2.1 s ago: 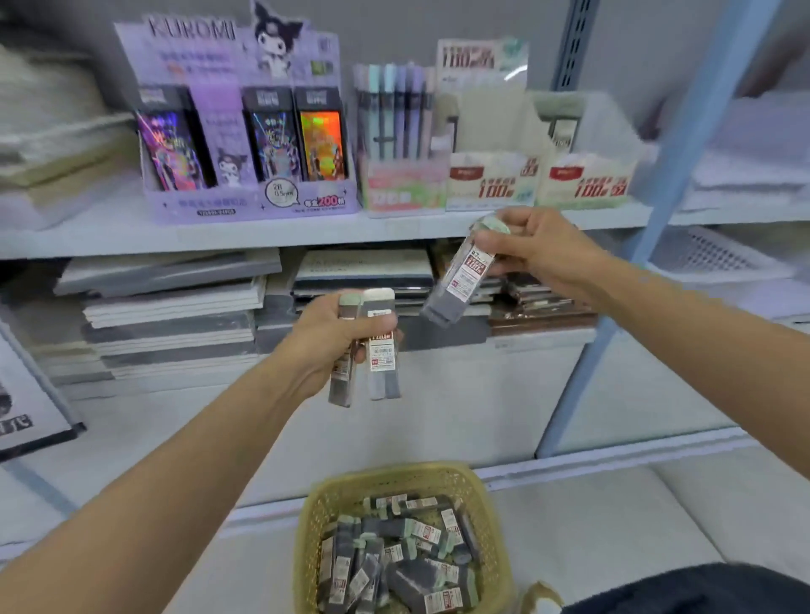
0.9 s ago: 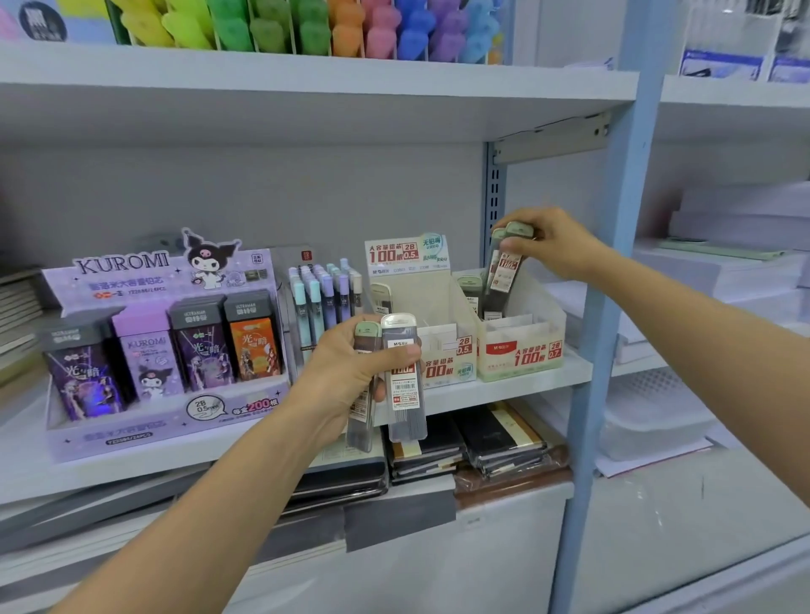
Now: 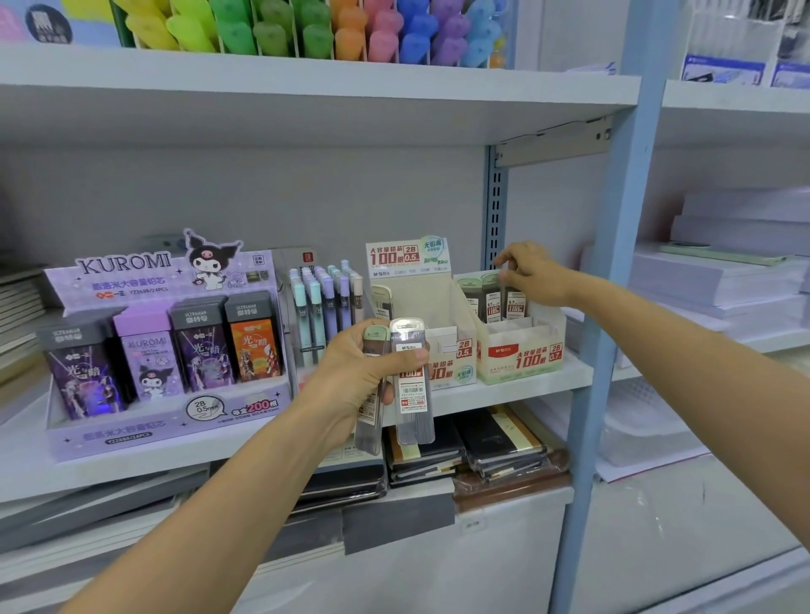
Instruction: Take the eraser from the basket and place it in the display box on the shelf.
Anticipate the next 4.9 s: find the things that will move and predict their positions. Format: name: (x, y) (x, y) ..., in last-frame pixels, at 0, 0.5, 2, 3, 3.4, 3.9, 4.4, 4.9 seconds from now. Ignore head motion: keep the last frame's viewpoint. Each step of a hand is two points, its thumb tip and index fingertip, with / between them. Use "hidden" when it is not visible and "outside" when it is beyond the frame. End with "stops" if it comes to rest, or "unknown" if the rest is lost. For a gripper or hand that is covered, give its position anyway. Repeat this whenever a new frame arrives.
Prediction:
white-capped lead refill case: (411, 381) (421, 392) (417, 304) stops
green-capped lead refill case: (371, 390) (377, 397) (338, 378) (536, 265) (519, 293) (517, 301) (517, 301) hidden
left hand: (430, 357)/(413, 335) (444, 371)/(421, 351) (352, 353)/(352, 342) (455, 394)/(457, 328) (451, 400)/(459, 335) (432, 418)/(449, 365) outside outside
right hand: (500, 271)/(496, 265) (419, 329)/(408, 323) (411, 279)/(409, 273) (551, 230)/(548, 228) (524, 267)/(519, 260) (511, 276)/(503, 267) outside outside

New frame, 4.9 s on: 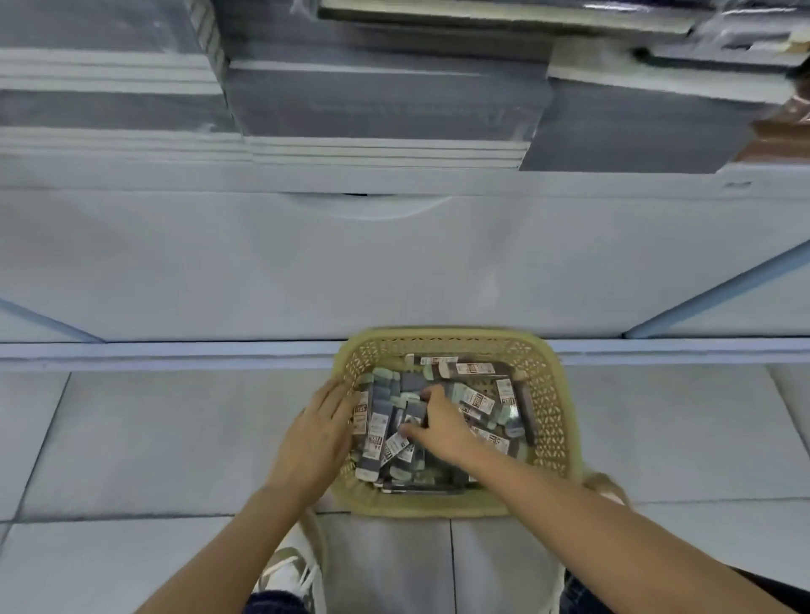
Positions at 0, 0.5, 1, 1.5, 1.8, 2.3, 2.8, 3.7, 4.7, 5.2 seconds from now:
pair of green-capped lead refill cases: (396, 443) (418, 430) (423, 433) (439, 407) (432, 401) (428, 353) (432, 363) hidden hidden hidden
bunch of green-capped lead refill cases: hidden (390, 404) (409, 396) (401, 403) (382, 396) (379, 386) (376, 363) hidden hidden hidden
left hand: (346, 430)/(355, 395) (364, 410)/(367, 386) (445, 402)/(450, 404) (440, 390)/(440, 389) (406, 364)/(416, 376) (416, 365)/(408, 360) (425, 349)/(417, 343) unknown
right hand: (396, 426)/(420, 395) (426, 399)/(438, 365) (433, 385)/(425, 370) (440, 370)/(428, 348) (450, 375)/(438, 366) (452, 350)/(442, 349) (437, 358)/(429, 354) unknown

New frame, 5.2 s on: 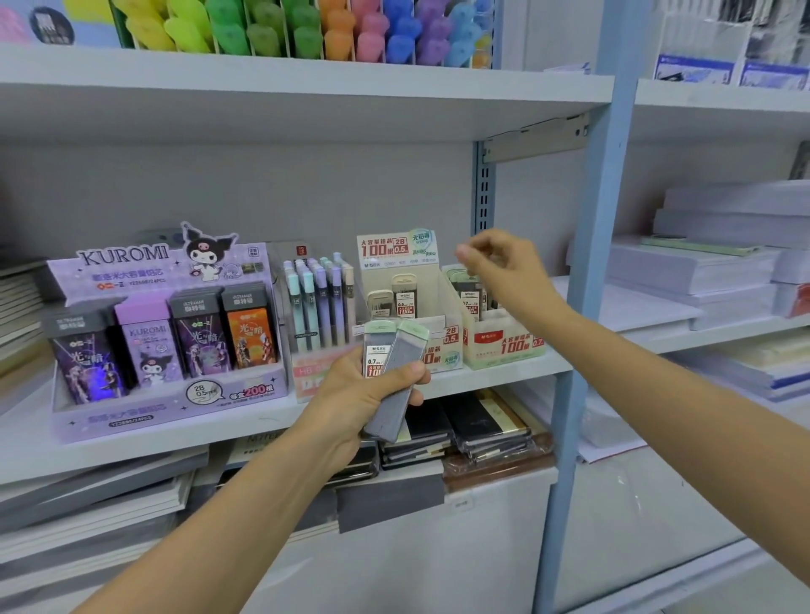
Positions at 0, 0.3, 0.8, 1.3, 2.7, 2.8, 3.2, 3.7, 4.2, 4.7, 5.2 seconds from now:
bunch of green-capped lead refill cases: (396, 380) (398, 378) (423, 368) (405, 384) (501, 278) (500, 289) (490, 295) stops
green-capped lead refill case: (376, 370) (375, 397) (354, 382) (362, 377) (425, 367) (421, 371) (438, 371) (527, 318) (519, 286) (514, 292) (510, 301)
left hand: (425, 366)/(414, 350) (396, 339)/(416, 355) (387, 373)/(395, 364) (379, 369)/(401, 370) (417, 380)/(417, 351) (415, 379)/(413, 351) (423, 362)/(412, 344) (504, 339)/(490, 306) (484, 367)/(493, 307) (482, 368)/(493, 304) (420, 594)/(430, 583)
right hand: (455, 248)/(455, 249) (410, 325)/(407, 316) (413, 330)/(401, 300) (399, 346)/(394, 327) (496, 261)/(492, 249) (492, 275)/(487, 267) (502, 255)/(497, 246) (523, 278)/(515, 269) (517, 258)/(507, 255) (509, 276)/(508, 263) (446, 535)/(439, 532)

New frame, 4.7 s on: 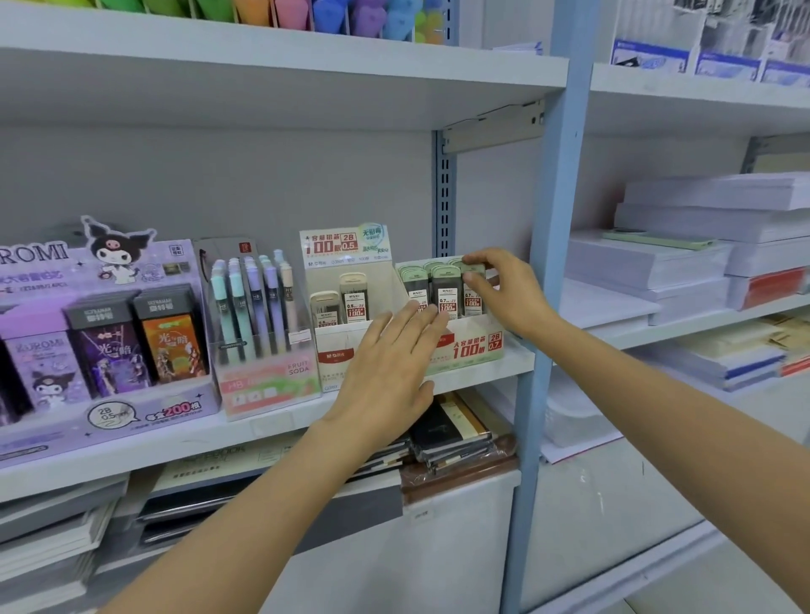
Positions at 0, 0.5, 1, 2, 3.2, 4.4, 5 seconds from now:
bunch of green-capped lead refill cases: hidden hidden outside outside outside outside (299, 608)
left hand: (436, 374)/(446, 304) outside/(386, 604) outside outside outside outside outside
right hand: (466, 274)/(465, 260) (402, 552)/(396, 549) outside outside outside outside (348, 600)/(334, 584)

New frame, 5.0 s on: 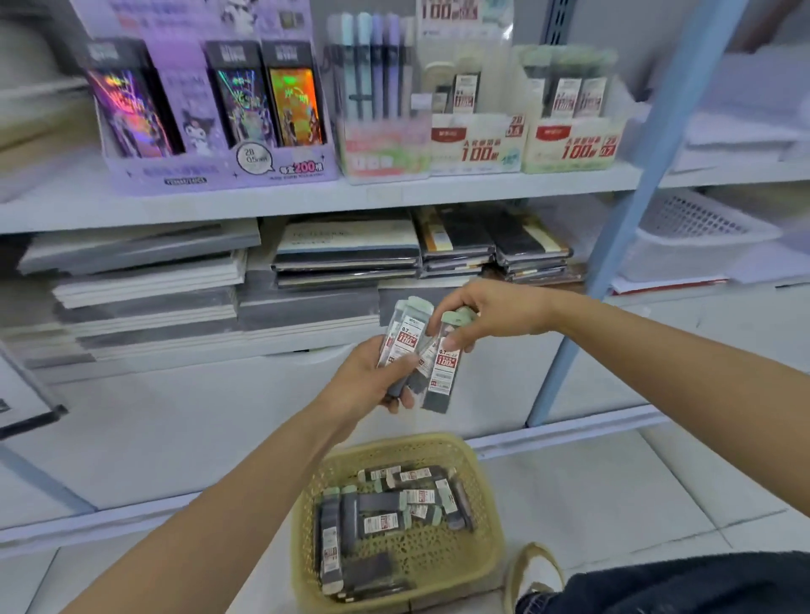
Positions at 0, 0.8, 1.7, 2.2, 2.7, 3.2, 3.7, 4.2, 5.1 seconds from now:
bunch of green-capped lead refill cases: (404, 342) (493, 79) (501, 97) (524, 98) (612, 11) (608, 68) (585, 96) (570, 95) hidden
green-capped lead refill case: (445, 362) outside (550, 101) (548, 100) (546, 100) (544, 100) (544, 100) (544, 100) hidden
left hand: (417, 355)/(420, 356) (508, 96)/(509, 82) (516, 112)/(515, 104) (528, 79)/(547, 92) (526, 114)/(540, 86) (518, 167)/(551, 81) (520, 169)/(548, 83) (348, 358)/(364, 344) (307, 529)/(316, 502)
right hand: (442, 342)/(429, 334) outside (556, 61)/(557, 37) (536, 47)/(524, 38) outside (614, 35)/(609, 27) (575, 91)/(588, 53) (393, 303)/(389, 304) (391, 538)/(388, 508)

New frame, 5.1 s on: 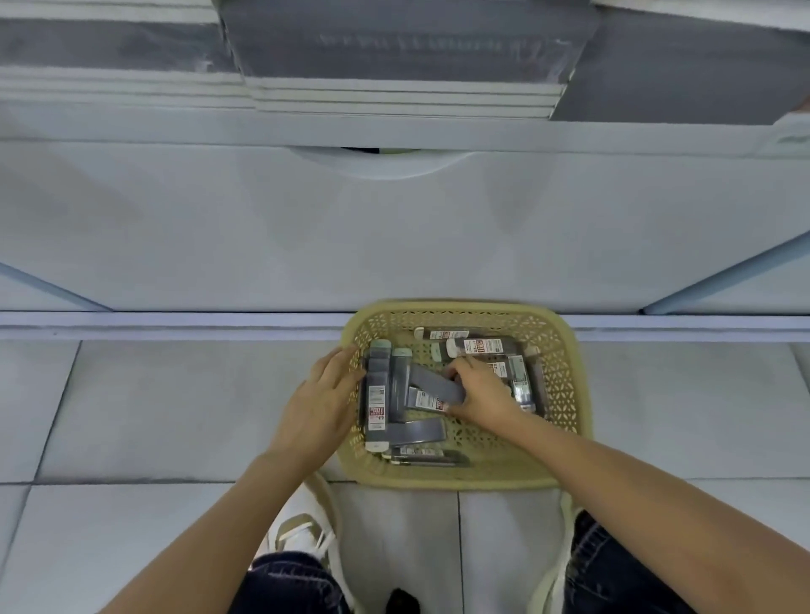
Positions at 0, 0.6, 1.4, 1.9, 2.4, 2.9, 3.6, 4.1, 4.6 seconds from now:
bunch of green-capped lead refill cases: (434, 385) (433, 402) (396, 375) (418, 389) (405, 379) (399, 378) (455, 285) hidden hidden
white-capped lead refill case: (481, 346) (481, 346) (481, 346) (481, 346) (481, 346) (472, 367) (508, 292) hidden hidden
green-capped lead refill case: hidden hidden (462, 373) (474, 373) (472, 391) (463, 415) (463, 415) (463, 415) hidden
left hand: (353, 395)/(364, 364) (437, 409)/(437, 412) (401, 391)/(410, 389) (430, 404)/(426, 407) (417, 391)/(415, 396) (410, 383)/(411, 384) (476, 305)/(471, 300) unknown
right hand: (446, 409)/(446, 376) (447, 382)/(442, 388) (470, 392)/(467, 385) (480, 368)/(479, 360) (480, 376)/(485, 359) (474, 380)/(481, 361) (496, 283)/(496, 257) unknown

